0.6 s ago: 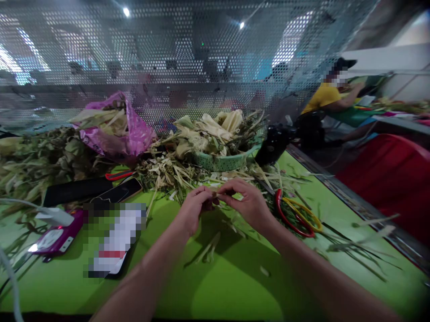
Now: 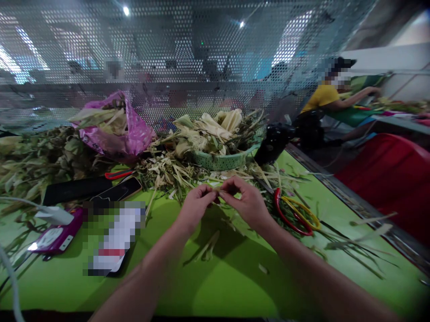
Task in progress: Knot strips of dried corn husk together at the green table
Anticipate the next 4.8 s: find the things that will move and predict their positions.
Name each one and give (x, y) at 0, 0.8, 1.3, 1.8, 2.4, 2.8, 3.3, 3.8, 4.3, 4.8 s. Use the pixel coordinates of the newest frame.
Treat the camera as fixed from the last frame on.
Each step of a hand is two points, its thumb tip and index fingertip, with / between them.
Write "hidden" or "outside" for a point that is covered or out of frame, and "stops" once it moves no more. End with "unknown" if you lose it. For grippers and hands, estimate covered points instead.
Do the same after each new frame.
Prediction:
bunch of long corn husk strips: (210, 246) (210, 246) (210, 246) (210, 246) (210, 246) (210, 246) (210, 244) (215, 219) (217, 219) (213, 220)
small folded corn husk piece: (216, 191) (220, 190) (216, 191) (220, 190) (221, 191) (219, 194) (229, 181) (230, 179) (222, 187) (226, 192)
left hand: (218, 194)/(217, 198) (220, 193)/(219, 201) (216, 192)/(217, 195) (220, 193)/(221, 199) (220, 192)/(220, 196) (216, 195)/(216, 198) (226, 224)/(227, 220) (221, 201)/(220, 194) (225, 197)/(223, 192) (223, 191)/(223, 192)
right hand: (222, 192)/(223, 191) (224, 192)/(224, 193) (220, 192)/(219, 192) (223, 191)/(224, 192) (224, 190)/(225, 191) (223, 194)/(225, 196) (231, 182)/(233, 183) (234, 181)/(235, 181) (226, 187)/(227, 189) (225, 189)/(227, 191)

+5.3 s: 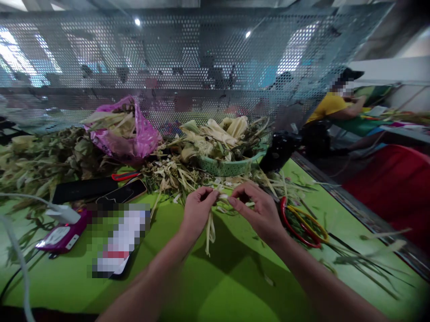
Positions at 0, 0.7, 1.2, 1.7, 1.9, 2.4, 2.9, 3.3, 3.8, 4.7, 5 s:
bunch of long corn husk strips: (210, 224) (214, 233) (212, 230) (210, 229) (208, 227) (208, 227) (209, 230) (209, 230) (208, 230) (202, 223) (196, 224)
small folded corn husk piece: (224, 197) (227, 195) (227, 196) (227, 197) (225, 195) (226, 193) (226, 195) (226, 196) (225, 196) (211, 187) (211, 185)
left hand: (218, 192)/(219, 196) (226, 198)/(228, 203) (231, 201)/(229, 198) (232, 201)/(230, 202) (226, 195)/(225, 198) (227, 196)/(227, 197) (226, 197)/(226, 198) (227, 199)/(227, 202) (227, 199)/(226, 199) (210, 190)/(209, 193) (210, 189)/(209, 191)
right hand: (229, 198)/(233, 200) (234, 197)/(232, 199) (235, 195)/(239, 198) (233, 197)/(236, 201) (231, 196)/(232, 191) (231, 197)/(230, 196) (229, 198)/(228, 198) (230, 195)/(230, 196) (230, 194)/(230, 196) (297, 171)/(297, 166) (256, 216)/(253, 214)

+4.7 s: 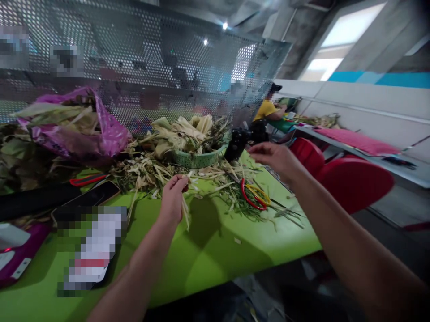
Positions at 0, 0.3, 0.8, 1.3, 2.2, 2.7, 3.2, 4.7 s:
bunch of long corn husk strips: (185, 206) (183, 205) (177, 199) (166, 196) (170, 199) (178, 201) (192, 189) (197, 197)
small folded corn husk piece: (189, 175) (190, 174) (185, 168) (177, 165) (188, 171) (194, 175) hidden hidden
left hand: (189, 179)/(188, 182) (189, 177)/(188, 179) (184, 173)/(182, 173) (176, 169)/(174, 170) (185, 172)/(185, 174) (195, 176)/(192, 178) (195, 181)/(193, 181) (202, 191)/(201, 192)
right hand: (251, 155)/(251, 152) (226, 196)/(224, 195) (218, 184)/(218, 187) (194, 196)/(189, 194) (203, 174)/(206, 173) (201, 178)/(201, 173) (202, 184)/(202, 186) (202, 181)/(203, 183)

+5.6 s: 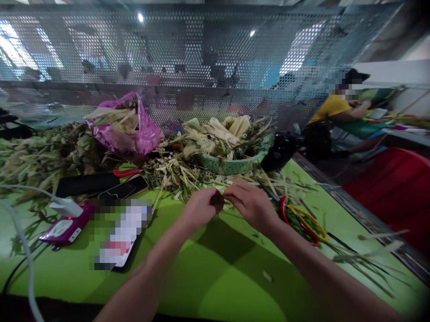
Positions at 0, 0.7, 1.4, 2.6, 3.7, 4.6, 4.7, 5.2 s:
bunch of long corn husk strips: (218, 206) (212, 198) hidden (217, 207) (213, 213) (210, 217) stops
left hand: (219, 205)/(221, 206) (214, 194)/(215, 195) (228, 204)/(230, 192) (217, 189)/(218, 191) (219, 197)/(217, 199) (215, 201)/(220, 199) (217, 201)/(220, 199) (220, 203)/(220, 199)

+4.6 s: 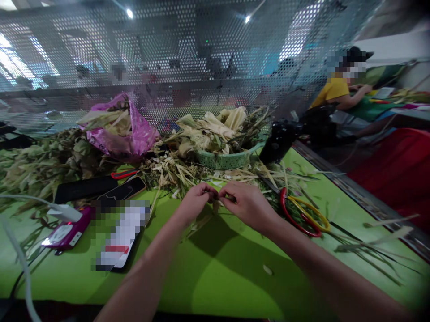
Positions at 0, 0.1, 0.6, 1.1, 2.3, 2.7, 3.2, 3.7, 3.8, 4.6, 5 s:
bunch of long corn husk strips: (208, 214) (208, 214) (209, 214) (210, 218) (210, 216) (213, 214) (217, 215) (217, 215) (217, 215) (216, 212) (210, 213)
left hand: (212, 197)/(216, 195) (213, 197)/(216, 195) (217, 199)/(217, 195) (226, 202)/(222, 202) (218, 197)/(214, 192) (212, 197)/(217, 192) (212, 191)/(218, 190) (214, 192)/(220, 191) (215, 192)/(220, 191) (217, 187)/(213, 187) (212, 184)/(209, 185)
right hand: (225, 197)/(221, 200) (226, 196)/(224, 198) (226, 190)/(223, 189) (226, 186)/(223, 185) (226, 195)/(222, 190) (224, 197)/(223, 198) (223, 188)/(222, 189) (225, 193)/(223, 192) (227, 192)/(225, 191) stops

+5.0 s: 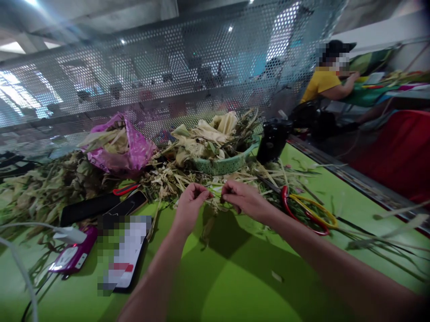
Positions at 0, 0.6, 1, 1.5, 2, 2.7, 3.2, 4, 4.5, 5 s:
bunch of long corn husk strips: (210, 221) (207, 221) (208, 221) (216, 231) (227, 227) (217, 228) (214, 228) (213, 229) (212, 226) (211, 214)
left hand: (209, 191)/(206, 192) (214, 194)/(210, 194) (214, 196)/(209, 193) (220, 205)/(217, 202) (215, 195)/(213, 196) (216, 200)/(213, 196) (212, 201)/(217, 196) (216, 199)/(214, 196) (216, 196)/(219, 196) (200, 189)/(200, 190)

